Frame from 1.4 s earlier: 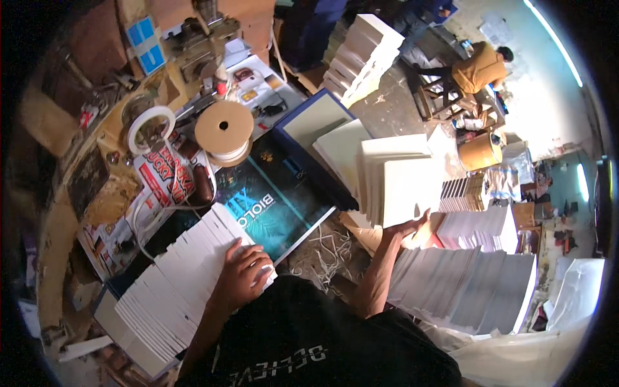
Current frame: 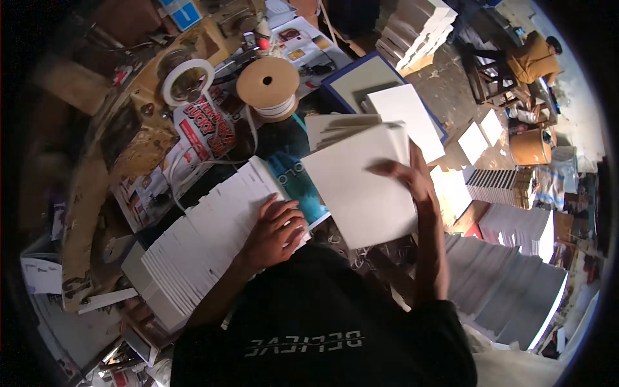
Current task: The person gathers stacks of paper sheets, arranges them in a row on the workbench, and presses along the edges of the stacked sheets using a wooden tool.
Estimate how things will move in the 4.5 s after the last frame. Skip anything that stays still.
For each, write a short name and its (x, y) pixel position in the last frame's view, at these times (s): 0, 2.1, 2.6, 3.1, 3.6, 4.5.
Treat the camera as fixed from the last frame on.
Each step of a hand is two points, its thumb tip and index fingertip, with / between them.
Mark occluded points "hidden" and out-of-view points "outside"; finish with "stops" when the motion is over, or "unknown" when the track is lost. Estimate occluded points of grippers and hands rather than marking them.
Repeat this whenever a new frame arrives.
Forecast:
stack of white paper blocks: (360, 182) (299, 179) (306, 172) (315, 171) (313, 167) hidden
stack of white paper blocks: (448, 193) (448, 193) (448, 193) (448, 193) (448, 193) (433, 182)
left hand: (302, 233)/(303, 226) (335, 181)/(325, 160) (293, 96)/(304, 95) (308, 113)/(319, 128) (282, 113)/(299, 125) (329, 162)/(311, 165)
right hand: (385, 167)/(389, 135) (419, 136)/(360, 116) (351, 186)/(340, 171) (369, 191)/(353, 176) (348, 204)/(344, 190) (422, 198)/(421, 204)

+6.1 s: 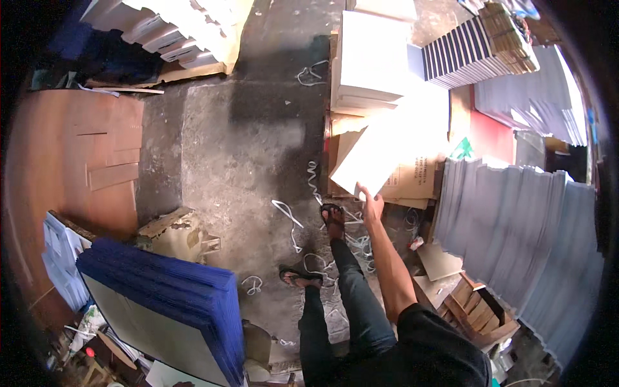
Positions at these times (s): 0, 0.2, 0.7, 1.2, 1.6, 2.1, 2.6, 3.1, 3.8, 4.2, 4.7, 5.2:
stack of white paper blocks: (368, 163) (349, 166) (360, 161) (369, 153) (371, 260) (169, 344) outside outside outside outside stops
right hand: (346, 191)/(354, 192) (349, 191)/(349, 188) (365, 182)/(358, 184) (380, 177)/(368, 176) (412, 297)/(397, 292) (222, 366)/(209, 336) outside/(116, 368) outside/(132, 369) outside outside outside outside

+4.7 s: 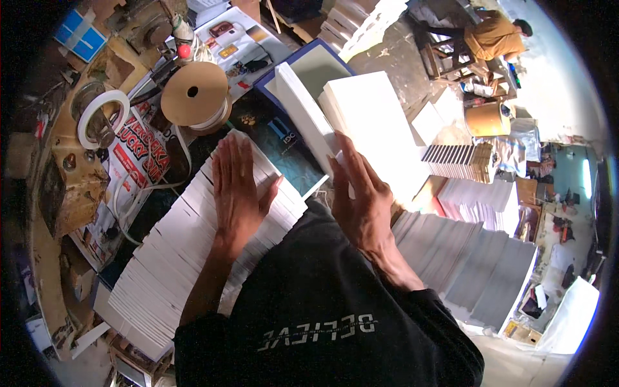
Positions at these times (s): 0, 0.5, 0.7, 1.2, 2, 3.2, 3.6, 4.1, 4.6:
stack of white paper blocks: (368, 126) (368, 126) (365, 120) (356, 119) (356, 119) (356, 119) (356, 119) (356, 119) (364, 121)
white paper block: (308, 118) (271, 157) (273, 157) hidden hidden hidden hidden hidden hidden
white paper block: hidden hidden hidden (321, 124) (287, 162) hidden hidden hidden hidden
white paper block: hidden hidden hidden hidden hidden (387, 122) (390, 98) (293, 161) hidden
left hand: (278, 174)/(245, 137) (282, 179)/(279, 159) (286, 180)/(282, 162) (289, 185)/(288, 172) (272, 129)/(266, 123) (284, 163)/(285, 155) (289, 163)/(284, 155) (289, 170)/(293, 146) (296, 167)/(296, 153)
right hand: (334, 171)/(343, 129) (351, 150)/(386, 114) (369, 143)/(403, 120) (351, 146)/(362, 134) (355, 159)/(406, 112) (395, 135)/(404, 105) (415, 137)/(424, 109) (324, 168)/(329, 136) (369, 135)/(396, 124)

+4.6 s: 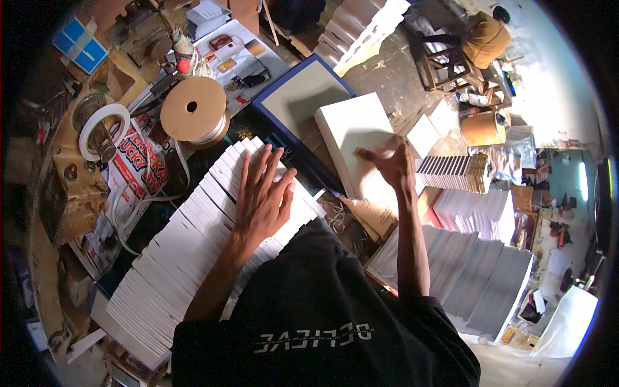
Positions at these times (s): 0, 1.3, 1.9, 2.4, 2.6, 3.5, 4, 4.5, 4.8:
white paper block: hidden (298, 175) (290, 165) hidden hidden hidden hidden hidden hidden
white paper block: hidden hidden (349, 136) (333, 118) (290, 116) (282, 148) hidden hidden hidden
left hand: (290, 185)/(291, 171) (292, 187)/(287, 150) (293, 188)/(303, 166) (290, 186)/(298, 169) (290, 186)/(297, 169) (305, 175)/(310, 152) (308, 180)/(306, 166) stops
right hand: (362, 152)/(389, 141) (318, 168)/(311, 164) (365, 160)/(370, 138) (377, 143)/(379, 135) (329, 118)/(328, 73) (339, 169)/(335, 156) (367, 141)/(391, 128) (335, 153)/(355, 128) (325, 140)/(330, 95)

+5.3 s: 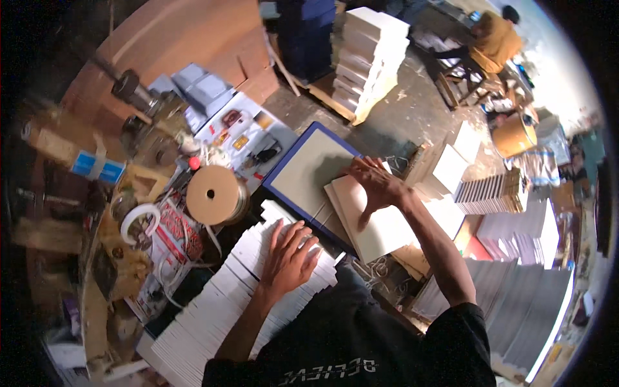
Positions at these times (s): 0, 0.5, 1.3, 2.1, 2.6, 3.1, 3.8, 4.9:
stack of white paper blocks: (369, 213) (364, 212) (367, 207) (348, 228) (423, 234) (413, 220) (413, 234) (413, 234)
stack of blue-edged book covers: (311, 176) (311, 176) (311, 176) (311, 176) (311, 176) (311, 176) (328, 202) (330, 197)
left hand: (317, 254)/(313, 242) (330, 244)/(322, 235) (318, 249)/(317, 238) (290, 248)/(280, 236) (288, 258)/(270, 238) (291, 256)/(275, 239) (303, 228)/(285, 214) (301, 313)/(299, 303)
right hand: (362, 226)/(344, 172) (374, 215)/(349, 164) (351, 231)/(398, 180) (360, 225)/(369, 206) (435, 225)/(437, 226) (422, 203)/(418, 204) (359, 154)/(337, 153) (236, 177)/(236, 192)

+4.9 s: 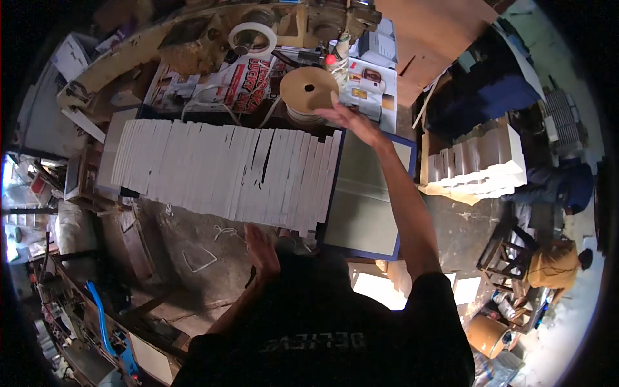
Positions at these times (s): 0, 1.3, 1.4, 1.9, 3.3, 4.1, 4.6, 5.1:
stack of blue-edged book covers: (114, 150) (114, 150) (120, 149) (138, 156) (121, 122) stops
dark rounded wooden tool: (258, 113) (258, 113) (258, 113) (258, 113) hidden hidden (256, 105) (294, 171)
left hand: (244, 232)/(250, 226) (104, 191)/(99, 188) (88, 172)/(81, 171) (116, 148)/(116, 146) (320, 127)/(319, 125) (322, 105)/(334, 125) (263, 108)/(259, 104) (291, 172)/(308, 151)
right hand: (339, 96)/(320, 107) (289, 123)/(285, 110) (183, 171)/(178, 150) (120, 179)/(125, 166) (312, 156)/(349, 163) (325, 136)/(364, 153) (286, 141)/(329, 146) (268, 178)/(322, 176)

